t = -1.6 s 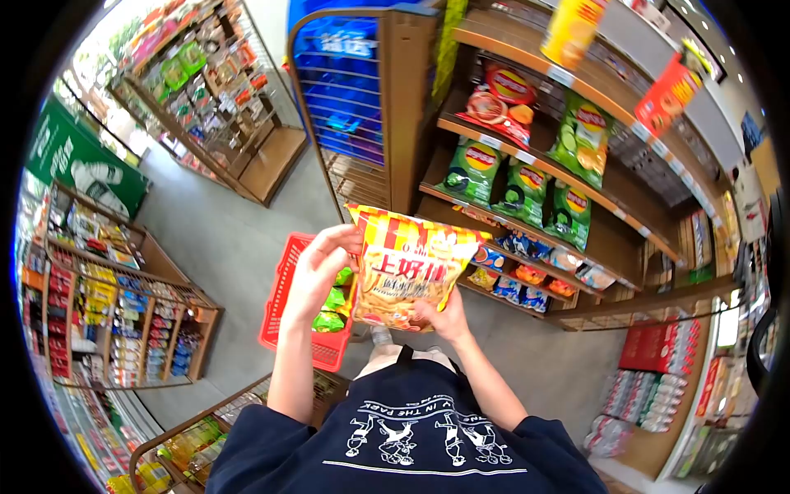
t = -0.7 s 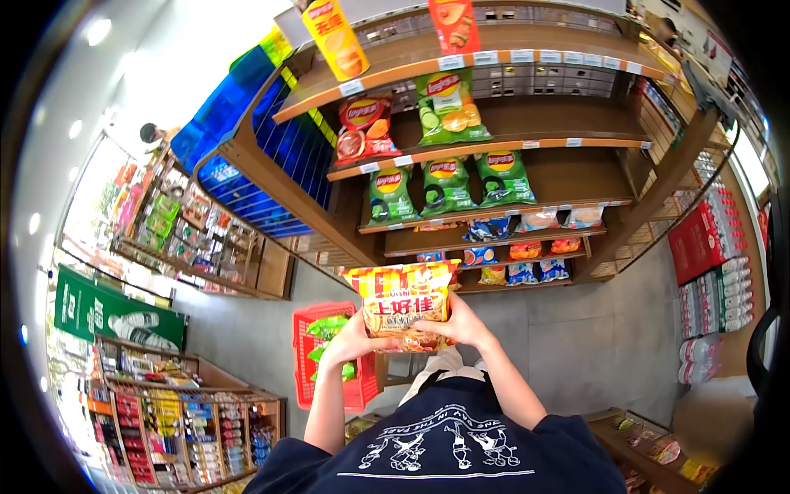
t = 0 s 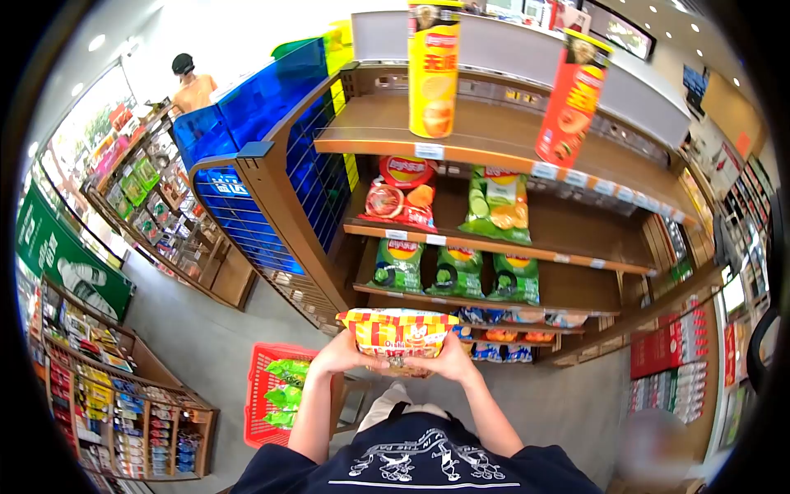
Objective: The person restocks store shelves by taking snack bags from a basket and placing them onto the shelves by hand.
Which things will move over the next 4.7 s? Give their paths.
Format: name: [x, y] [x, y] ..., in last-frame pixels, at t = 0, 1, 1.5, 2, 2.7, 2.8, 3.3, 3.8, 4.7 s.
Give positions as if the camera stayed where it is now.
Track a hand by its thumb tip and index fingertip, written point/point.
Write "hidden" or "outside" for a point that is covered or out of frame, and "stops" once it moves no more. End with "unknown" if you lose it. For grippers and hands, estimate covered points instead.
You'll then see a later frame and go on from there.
orange and yellow prawn crackers bag: [399, 341] [427, 345] [431, 356] [426, 321] [432, 309] [432, 309] [435, 311] [432, 318] [432, 318]
left hand: [386, 367]/[384, 330] [412, 355]/[411, 341] [417, 365]/[416, 351] [417, 333]/[412, 321] [423, 314]/[419, 301] [425, 315]/[410, 296] [428, 318]/[418, 298] [413, 324]/[410, 321] [404, 312]/[401, 309]
right hand: [407, 362]/[417, 329] [428, 357]/[428, 345] [435, 368]/[442, 347] [431, 336]/[436, 323] [438, 314]/[443, 303] [437, 316]/[444, 305] [438, 323]/[446, 312] [433, 336]/[433, 333] [419, 322]/[421, 318]

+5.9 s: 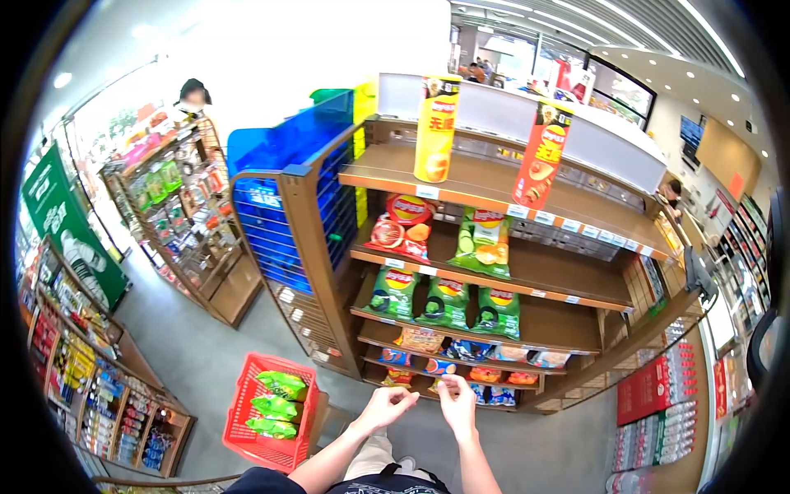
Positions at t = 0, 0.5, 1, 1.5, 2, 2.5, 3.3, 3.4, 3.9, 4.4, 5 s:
green onion rings bag: [272, 427] [272, 427] [272, 427] [277, 439] [245, 434] [250, 385] [313, 368] [320, 371] [383, 385] [375, 384] [361, 384]
left hand: [417, 396]/[412, 403] [300, 434]/[296, 432] [250, 440]/[234, 432] [242, 439]/[238, 428] [207, 431]/[204, 429] [188, 362]/[192, 365] [286, 380]/[285, 369] [299, 385]/[296, 372] unknown
right hand: [440, 383]/[443, 377] [326, 424]/[328, 415] [263, 429]/[264, 421] [240, 440]/[241, 435] [241, 427]/[246, 418] [235, 399]/[241, 373] [304, 379]/[318, 360] [319, 386]/[332, 365] [411, 404]/[413, 377] [388, 409]/[396, 384] [353, 407]/[365, 384]

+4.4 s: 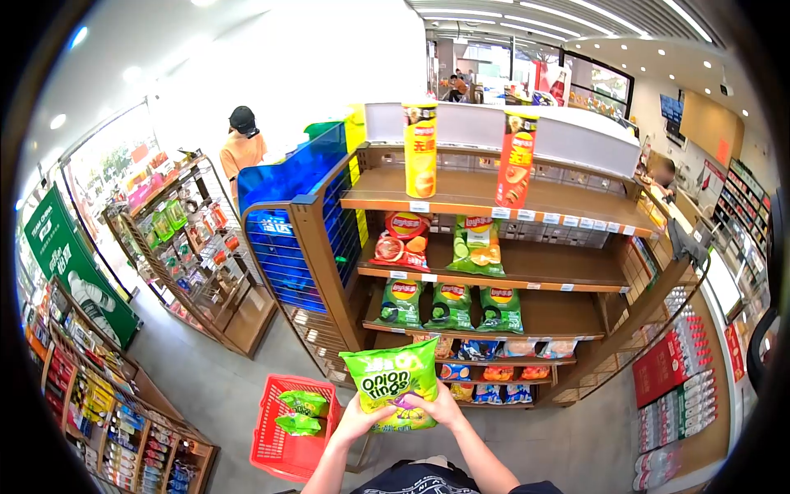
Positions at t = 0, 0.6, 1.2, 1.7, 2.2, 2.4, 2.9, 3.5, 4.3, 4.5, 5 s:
green onion rings bag: [394, 385] [370, 387] [380, 364] [395, 365] [386, 358] [387, 351] [387, 327] [392, 315] [398, 319] [396, 324] [401, 328]
left hand: [394, 409]/[384, 388] [364, 409]/[360, 394] [380, 362]/[376, 354] [391, 365]/[380, 356] [383, 370]/[377, 363] [384, 366]/[378, 356] [384, 334]/[375, 330] [387, 313]/[375, 308] [391, 317]/[379, 313] [396, 328]/[385, 315] [400, 326]/[393, 313]
right hand: [407, 398]/[411, 377] [376, 403]/[384, 382] [390, 375]/[399, 352] [400, 365]/[404, 350] [390, 368]/[391, 363] [390, 357]/[390, 353] [393, 330]/[397, 326] [393, 323]/[402, 316] [397, 321]/[411, 318] [390, 328]/[403, 323] [403, 375]/[405, 369]

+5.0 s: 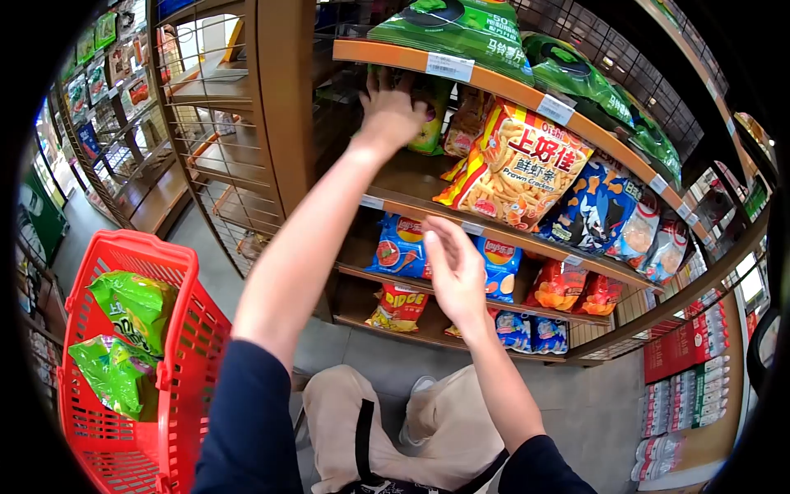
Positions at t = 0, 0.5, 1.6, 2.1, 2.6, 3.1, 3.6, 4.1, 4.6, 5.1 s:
green onion rings bag: [117, 374] [117, 374] [117, 374] [117, 374] [117, 374] [117, 374] [117, 374] [90, 423] hidden hidden
left hand: [423, 103]/[412, 66] [352, 260]/[369, 268] [354, 323]/[339, 340] [327, 458]/[300, 440] unknown
right hand: [428, 236]/[430, 220] [417, 289]/[411, 288] [371, 296]/[373, 304] [345, 371]/[358, 382] [115, 240]/[172, 374] unknown

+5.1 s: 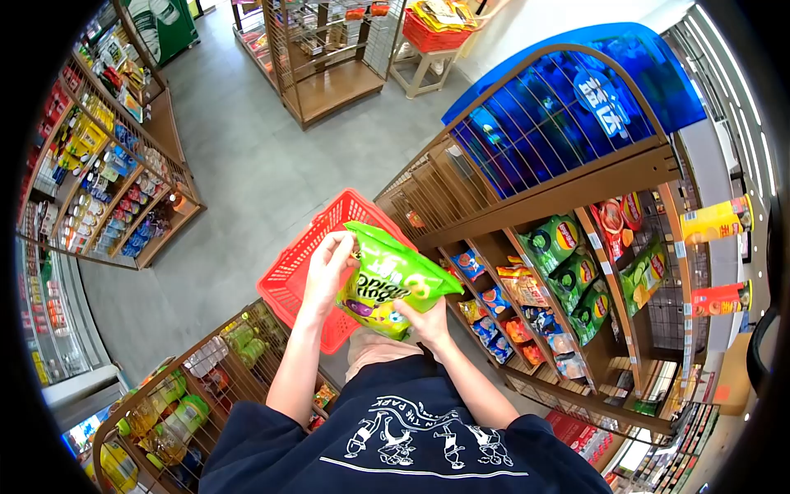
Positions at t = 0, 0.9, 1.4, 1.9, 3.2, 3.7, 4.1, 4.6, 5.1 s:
green onion rings bag: [391, 284] [487, 348] [512, 373] [502, 370] [516, 276] [484, 282] [481, 274] [504, 253] [512, 245]
left hand: [350, 242]/[355, 238] [526, 376]/[518, 358] [539, 410]/[535, 394] [521, 403]/[519, 385] [514, 261]/[521, 251] [491, 268]/[489, 261] [475, 276]/[474, 269] [488, 255]/[494, 253] [508, 261]/[515, 251]
right hand: [398, 300]/[407, 279] [522, 367]/[516, 353] [536, 399]/[540, 378] [531, 397]/[537, 377] [524, 284]/[544, 273] [504, 290]/[514, 285] [493, 293]/[502, 289] [502, 276]/[513, 270] [517, 255]/[524, 251]

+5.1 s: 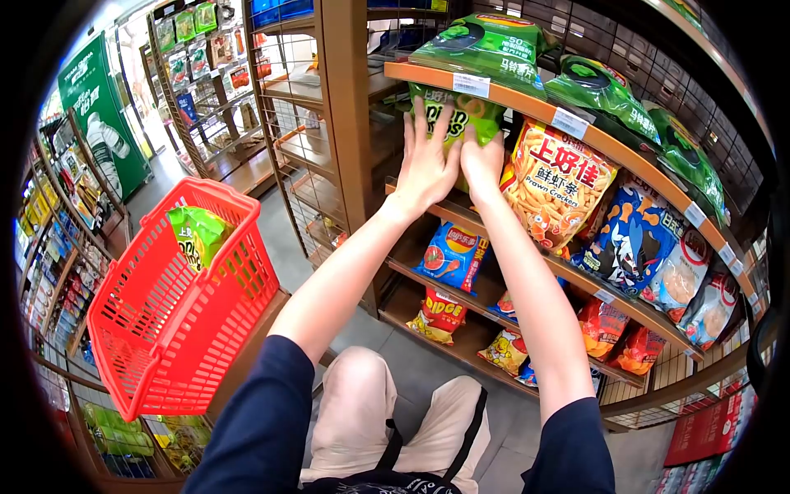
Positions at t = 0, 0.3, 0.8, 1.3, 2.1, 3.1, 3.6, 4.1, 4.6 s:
green onion rings bag: [457, 133] [460, 139] [461, 131] [443, 143] stops
left hand: [455, 145]/[444, 104] [465, 137]/[462, 98] [465, 133]/[455, 99] [414, 205]/[415, 196] [391, 220]/[388, 216] unknown
right hand: [468, 125]/[485, 124] [473, 117]/[479, 133] [464, 156]/[485, 132] [448, 195]/[453, 177] [422, 222]/[423, 216] unknown

